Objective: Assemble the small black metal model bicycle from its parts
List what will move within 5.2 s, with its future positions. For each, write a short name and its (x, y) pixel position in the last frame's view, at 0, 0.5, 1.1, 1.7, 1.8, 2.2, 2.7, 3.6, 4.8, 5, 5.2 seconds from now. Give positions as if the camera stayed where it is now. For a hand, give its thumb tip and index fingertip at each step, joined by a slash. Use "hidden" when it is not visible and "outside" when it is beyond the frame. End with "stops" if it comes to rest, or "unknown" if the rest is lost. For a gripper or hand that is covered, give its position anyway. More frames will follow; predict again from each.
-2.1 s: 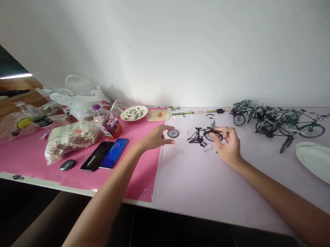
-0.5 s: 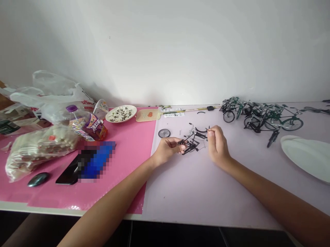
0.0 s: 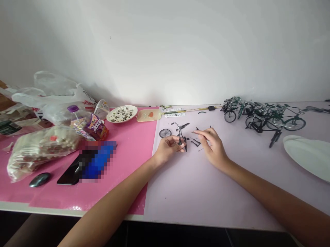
black model bicycle frame with front wheel: (181, 137) (181, 137) (183, 137) (183, 137) (183, 137) (183, 136) (183, 138) (183, 138) (180, 137) (176, 132) (172, 128)
small black screwdriver: (199, 133) (195, 141) (196, 143) (196, 142) (197, 142) (197, 141) (197, 141) (197, 142) (211, 128) (221, 123) (221, 128)
left hand: (187, 145)/(183, 142) (188, 146)/(182, 143) (188, 147)/(182, 144) (188, 147)/(182, 144) (187, 147)/(182, 144) (188, 147)/(182, 144) (188, 147)/(183, 144) (190, 147)/(183, 145) (188, 144)/(183, 141) (183, 139)/(178, 137) (178, 135)/(173, 134)
right hand: (201, 136)/(194, 133) (195, 142)/(191, 142) (193, 144)/(189, 144) (194, 141)/(195, 148) (194, 141)/(195, 148) (194, 140)/(195, 149) (194, 141)/(197, 150) (193, 143)/(194, 144) (206, 129)/(206, 130) (217, 124)/(218, 125) (218, 128)/(220, 130)

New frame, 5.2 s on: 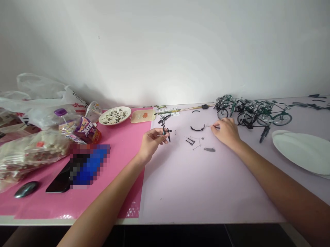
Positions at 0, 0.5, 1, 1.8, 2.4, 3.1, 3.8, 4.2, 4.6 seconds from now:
black model bicycle frame with front wheel: (166, 128) (164, 129) (166, 132) (165, 132) (167, 131) (168, 134) (171, 135) stops
small flat dark chain guard: (209, 150) (209, 150) (209, 150) (209, 150) (209, 150) (198, 146) (184, 142) (182, 144) (180, 145)
left hand: (171, 135)/(167, 134) (171, 135)/(165, 136) (173, 137)/(168, 137) (173, 138)/(168, 136) (170, 142)/(171, 138) (175, 141)/(172, 138) (178, 145)/(175, 141) (179, 146)/(176, 143) (180, 147)/(176, 144)
right hand: (212, 126)/(214, 128) (208, 129)/(202, 128) (203, 130)/(201, 131) (201, 129)/(199, 132) (203, 141)/(207, 141) unknown

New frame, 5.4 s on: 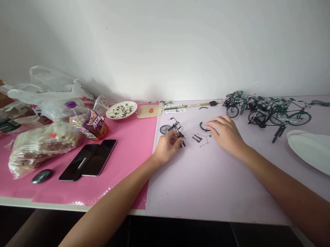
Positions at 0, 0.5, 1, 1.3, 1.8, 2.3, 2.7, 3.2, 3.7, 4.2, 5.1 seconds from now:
curved black rear mudguard: (204, 128) (206, 122) (209, 128) (215, 139) (206, 142) (208, 141) (203, 137) (198, 137) (199, 139) (201, 138) (202, 139)
left hand: (182, 139)/(180, 138) (180, 138)/(178, 136) (180, 137)/(177, 135) (180, 137)/(178, 136) (181, 137)/(177, 135) (180, 131)/(173, 133) (180, 129)/(173, 132) (180, 130)/(177, 134) (183, 132)/(179, 137) (182, 132)/(177, 136) (181, 132)/(176, 136)
right hand: (209, 128)/(204, 129) (212, 123)/(208, 125) (217, 124)/(211, 128) (211, 130)/(208, 135) (205, 131)/(201, 132) (202, 142)/(207, 144) (201, 139)/(194, 138) (189, 144)/(189, 142) (192, 142)/(192, 146) stops

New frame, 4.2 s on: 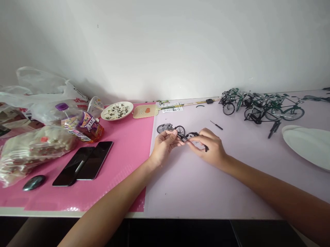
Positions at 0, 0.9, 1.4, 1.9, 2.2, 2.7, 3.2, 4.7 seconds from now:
curved black rear mudguard: (197, 137) (199, 138) (200, 138) (204, 141) (203, 144) (201, 141) (199, 134) (195, 138)
right hand: (190, 141)/(190, 143) (190, 142)/(189, 144) (190, 143)/(190, 145) (191, 144)/(192, 147) (189, 147)/(191, 150) (189, 145)/(189, 148) (200, 139)/(193, 144) (195, 137)/(193, 138)

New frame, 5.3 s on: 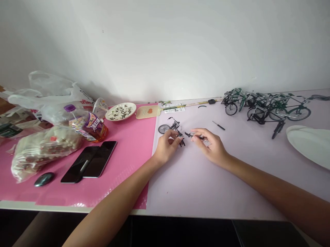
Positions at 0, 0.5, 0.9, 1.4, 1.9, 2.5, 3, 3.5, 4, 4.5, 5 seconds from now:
black model bicycle frame with front wheel: (177, 131) (178, 132) (180, 133) (181, 134) (183, 134) (181, 135) (182, 134) (182, 133) (186, 134) (183, 130) (181, 130)
small black screwdriver: (219, 126) (219, 126) (219, 126) (219, 126) (219, 126) (219, 126) (219, 126) (219, 126) (219, 126) (218, 125) (216, 118)
curved black rear mudguard: (195, 136) (192, 142) (192, 143) (194, 142) (196, 144) (188, 143) (187, 143) (181, 146) (179, 146) (176, 143) (175, 143)
right hand: (195, 138)/(190, 135) (190, 144)/(187, 142) (191, 144)/(187, 147) (192, 142)/(190, 143) (193, 141)/(191, 147) (188, 146)/(187, 141) (187, 149)/(185, 138) (185, 153)/(181, 140) (190, 145)/(183, 139) (219, 121)/(220, 125) (217, 121)/(215, 122)

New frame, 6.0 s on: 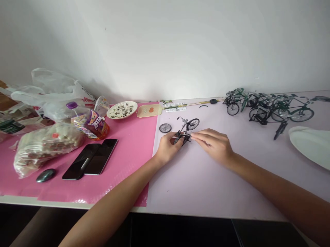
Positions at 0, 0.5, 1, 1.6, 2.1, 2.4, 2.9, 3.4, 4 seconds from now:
small black screwdriver: (194, 136) (194, 136) (193, 136) (195, 138) (194, 140) (195, 139) (196, 140) (195, 139) (212, 123)
left hand: (184, 139)/(185, 135) (184, 139)/(186, 137) (184, 139)/(185, 137) (187, 142)/(188, 142) (186, 141)/(189, 140) (186, 141)/(188, 140) (186, 141)/(189, 138) (186, 141)/(189, 140) (183, 133)/(179, 131)
right hand: (195, 139)/(190, 137) (195, 139)/(190, 137) (195, 141)/(190, 139) (194, 138)/(198, 142) (195, 138)/(201, 146) (194, 139)/(198, 142) (192, 139)/(197, 144) (194, 139)/(200, 144) (210, 122)/(214, 127)

